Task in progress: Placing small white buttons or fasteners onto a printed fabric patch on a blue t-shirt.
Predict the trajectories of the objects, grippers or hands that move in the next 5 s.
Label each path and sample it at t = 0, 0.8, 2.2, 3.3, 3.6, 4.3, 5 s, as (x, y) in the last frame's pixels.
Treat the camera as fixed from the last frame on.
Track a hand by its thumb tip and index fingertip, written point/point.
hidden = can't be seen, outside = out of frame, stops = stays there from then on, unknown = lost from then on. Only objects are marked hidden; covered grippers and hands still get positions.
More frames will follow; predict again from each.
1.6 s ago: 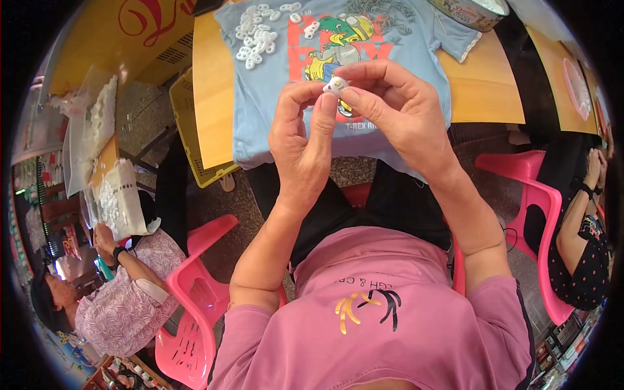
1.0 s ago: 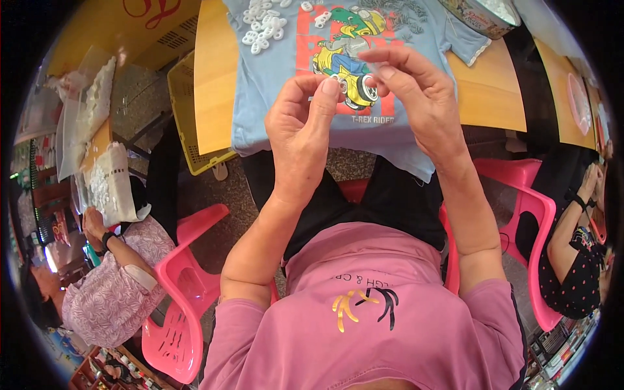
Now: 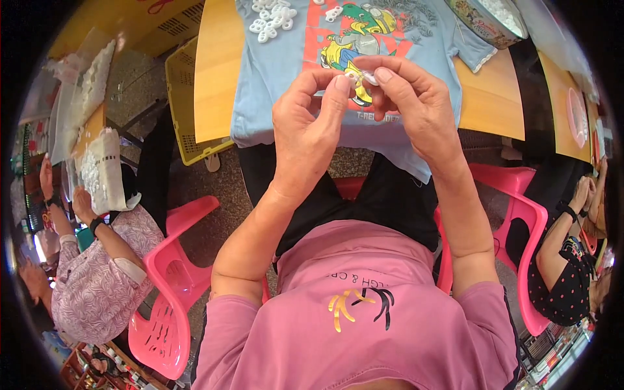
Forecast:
right hand: (375, 76)/(360, 64) (386, 66)/(364, 58) (380, 74)/(369, 59) (376, 75)/(367, 61) (376, 73)/(367, 58) (376, 73)/(369, 58) (367, 82)/(361, 69)

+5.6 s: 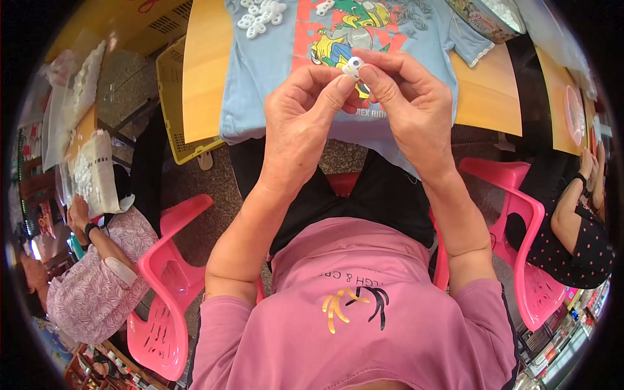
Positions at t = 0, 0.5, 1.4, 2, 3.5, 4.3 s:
white oval cord-lock shell: (356, 64) (345, 68) hidden hidden (417, 37) hidden
left hand: (349, 80)/(351, 79) (345, 78)/(348, 80) (357, 84)/(373, 63) (341, 84)/(360, 67) (349, 70)/(349, 74) (346, 63)/(353, 65)
right hand: (366, 72)/(358, 54) (360, 76)/(351, 60) (368, 81)/(365, 71) (364, 85)/(363, 81) (415, 44)/(412, 32) (395, 67)/(396, 61)

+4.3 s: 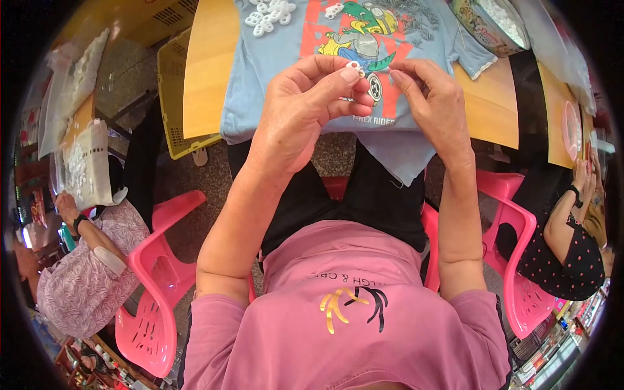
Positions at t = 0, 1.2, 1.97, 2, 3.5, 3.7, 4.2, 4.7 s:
white plastic cord-lock insert: (355, 68) (365, 72) (360, 71) (359, 70) (335, 41) (324, 53) (338, 66) (341, 64)
white oval cord-lock shell: hidden (393, 58) (396, 58) (394, 57) hidden hidden (414, 70) hidden
left hand: (352, 66)/(358, 69) (358, 72)/(366, 66) (350, 72)/(357, 69) (349, 71)/(355, 68) (335, 44)/(334, 47) (319, 50)/(322, 56) (330, 63)/(333, 67) (336, 63)/(340, 68)
right hand: (398, 73)/(400, 68) (410, 67)/(396, 45) (416, 61)/(391, 42) (413, 61)/(390, 43) (412, 64)/(411, 57) (415, 72)/(415, 63) (349, 3)/outside outside

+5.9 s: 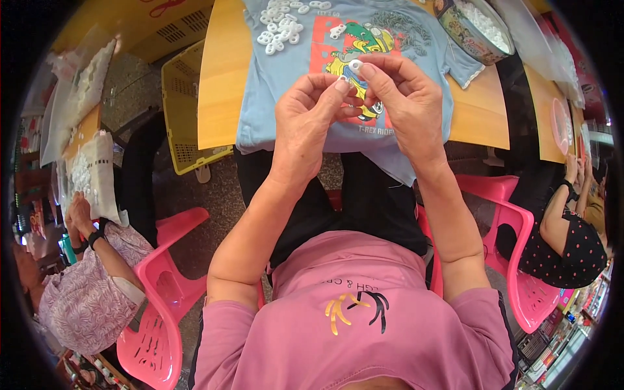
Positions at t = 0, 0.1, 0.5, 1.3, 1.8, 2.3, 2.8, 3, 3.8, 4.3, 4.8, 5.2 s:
white plastic cord-lock insert: (344, 80) (346, 80) (343, 78) (343, 79) (349, 81) (347, 82) (351, 82) (351, 83) (355, 83) (360, 93) (360, 90) (347, 61)
white oval cord-lock shell: (356, 66) (356, 66) (357, 66) (358, 68) (360, 68) (357, 73) (355, 77) (352, 79) (360, 75) (367, 87) (365, 84) (351, 58)
left hand: (343, 79)/(345, 82) (344, 79)/(346, 82) (343, 78)/(345, 81) (343, 79)/(348, 81) (347, 82)/(348, 85) (349, 82)/(348, 88) (350, 83)/(348, 90) (352, 87)/(350, 92) (347, 79)/(367, 40) (368, 105)/(401, 61) (374, 100)/(398, 62) (331, 58)/(351, 47)
right hand: (365, 71)/(360, 61) (366, 70)/(361, 61) (367, 71)/(363, 60) (370, 72)/(364, 62) (373, 72)/(368, 62) (372, 75)/(366, 66) (365, 83)/(361, 72) (365, 86)/(359, 75) (374, 80)/(362, 63) (382, 97)/(369, 79) (380, 94)/(368, 77) (385, 79)/(377, 65)

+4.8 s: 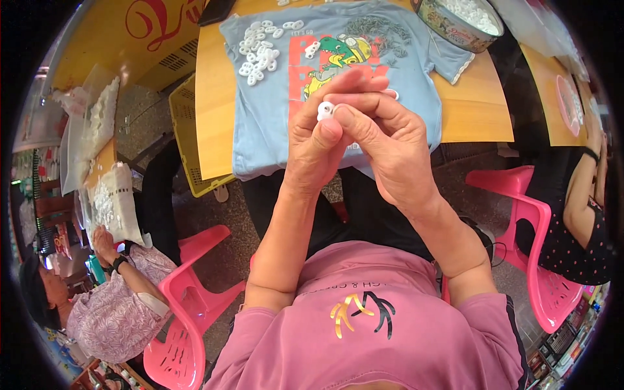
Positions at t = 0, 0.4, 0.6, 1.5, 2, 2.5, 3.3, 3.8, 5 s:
white plastic cord-lock insert: (323, 115) (309, 88) (216, 103) hidden hidden hidden hidden hidden hidden
white oval cord-lock shell: (326, 109) (312, 83) (217, 101) hidden hidden hidden hidden hidden hidden
white plastic cord-lock insert: (316, 45) (316, 45) (316, 45) (316, 45) (316, 48) (319, 77) (344, 117) (341, 112) (352, 122)
left hand: (330, 127)/(362, 75) (292, 88)/(311, 72) (211, 109)/(218, 101) (213, 111)/(211, 94) (327, 109)/(334, 98) (313, 85)/(316, 77) (342, 119)/(356, 119) (341, 120)/(346, 114) (351, 126)/(354, 125)
right hand: (344, 115)/(332, 99) (350, 96)/(342, 83) (378, 75)/(369, 68) (390, 78)/(389, 68) (327, 44)/(325, 36) (329, 72)/(333, 77) (361, 121)/(353, 110) (364, 100)/(349, 86) (341, 37)/(344, 33)

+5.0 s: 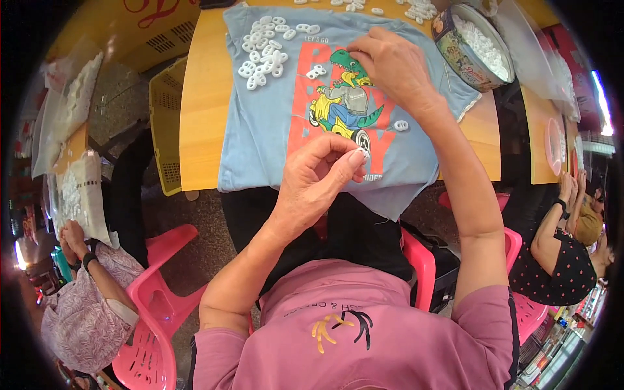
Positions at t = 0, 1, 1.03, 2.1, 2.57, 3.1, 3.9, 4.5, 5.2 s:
white plastic cord-lock insert: (362, 153) (364, 154) (364, 154) (367, 156) (365, 155) (363, 151) (360, 146) (361, 149) (352, 139)
small metal spring: hidden hidden hidden hidden hidden hidden hidden (361, 71) (361, 100)
right hand: (357, 52)/(359, 48) (396, 63)/(395, 56) (397, 62)/(395, 55) (352, 64)/(353, 56) (370, 55)/(369, 47) (361, 66)/(367, 60) (373, 62)/(377, 55) (369, 69)/(371, 64) (374, 101)/(363, 91)

